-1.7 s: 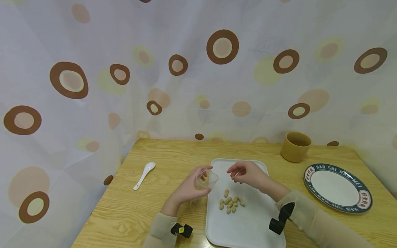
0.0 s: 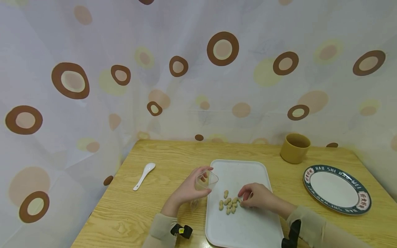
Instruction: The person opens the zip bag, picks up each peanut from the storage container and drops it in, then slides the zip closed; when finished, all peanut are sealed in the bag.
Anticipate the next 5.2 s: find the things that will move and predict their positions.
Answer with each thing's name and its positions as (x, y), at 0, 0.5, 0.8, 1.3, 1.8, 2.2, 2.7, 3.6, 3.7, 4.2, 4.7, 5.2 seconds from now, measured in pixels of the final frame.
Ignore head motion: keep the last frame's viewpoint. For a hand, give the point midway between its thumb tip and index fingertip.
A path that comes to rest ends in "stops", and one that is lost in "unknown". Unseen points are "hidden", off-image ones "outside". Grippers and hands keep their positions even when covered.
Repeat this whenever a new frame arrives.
peanut in shell: (241, 203) (241, 201) (243, 197) (237, 179) (223, 172) (212, 174) hidden hidden hidden hidden hidden hidden
right hand: (243, 198) (243, 199) (245, 194) (238, 177) (226, 171) (217, 172) (223, 171) (232, 183) (231, 185) (230, 188) (230, 191) (230, 192)

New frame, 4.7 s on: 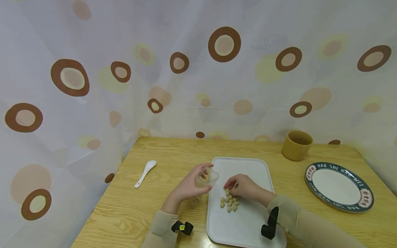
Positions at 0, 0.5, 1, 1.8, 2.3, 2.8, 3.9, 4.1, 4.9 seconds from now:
peanut in shell: (227, 192) (227, 192) (229, 180) (219, 168) (210, 170) hidden hidden hidden hidden
right hand: (231, 189) (231, 189) (233, 177) (224, 166) (218, 167) (229, 171) (241, 189) (241, 192) (240, 197)

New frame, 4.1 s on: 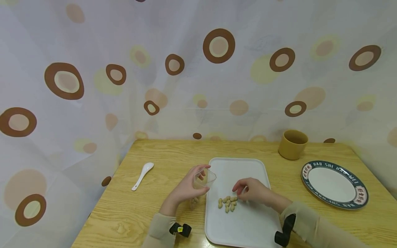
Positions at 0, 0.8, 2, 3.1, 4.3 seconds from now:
peanut in shell: (234, 199) (234, 200) (226, 173) (205, 174) hidden
right hand: (238, 192) (238, 198) (231, 172) (217, 170) (231, 188)

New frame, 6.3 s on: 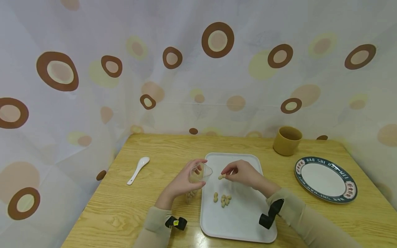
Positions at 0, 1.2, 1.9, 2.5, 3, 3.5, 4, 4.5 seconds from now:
peanut in shell: (222, 177) (206, 166) hidden hidden hidden hidden hidden hidden
peanut in shell: (228, 200) (228, 200) (228, 200) (228, 200) (228, 200) (228, 200) (227, 199) (228, 184)
right hand: (227, 174) (213, 164) (222, 168) (227, 180) (229, 188) (230, 192) (232, 193) (232, 180)

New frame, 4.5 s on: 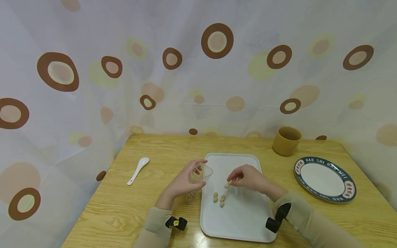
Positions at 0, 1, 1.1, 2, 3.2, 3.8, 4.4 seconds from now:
peanut in shell: (228, 184) (208, 167) (208, 172) hidden hidden hidden hidden
peanut in shell: (223, 201) (223, 201) (223, 201) (223, 201) (223, 201) (222, 201) (223, 183)
right hand: (232, 180) (215, 164) (214, 164) (222, 169) (226, 190) (226, 195) (228, 179)

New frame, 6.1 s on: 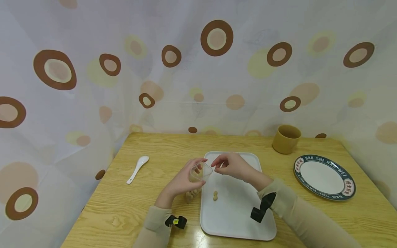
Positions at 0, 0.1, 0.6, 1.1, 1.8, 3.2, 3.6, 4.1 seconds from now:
peanut in shell: (215, 196) (215, 196) (215, 196) (215, 196) (215, 196) (215, 164) (206, 165) hidden
right hand: (218, 167) (219, 169) (220, 179) (219, 187) (220, 191) (220, 162) (213, 162) (215, 162)

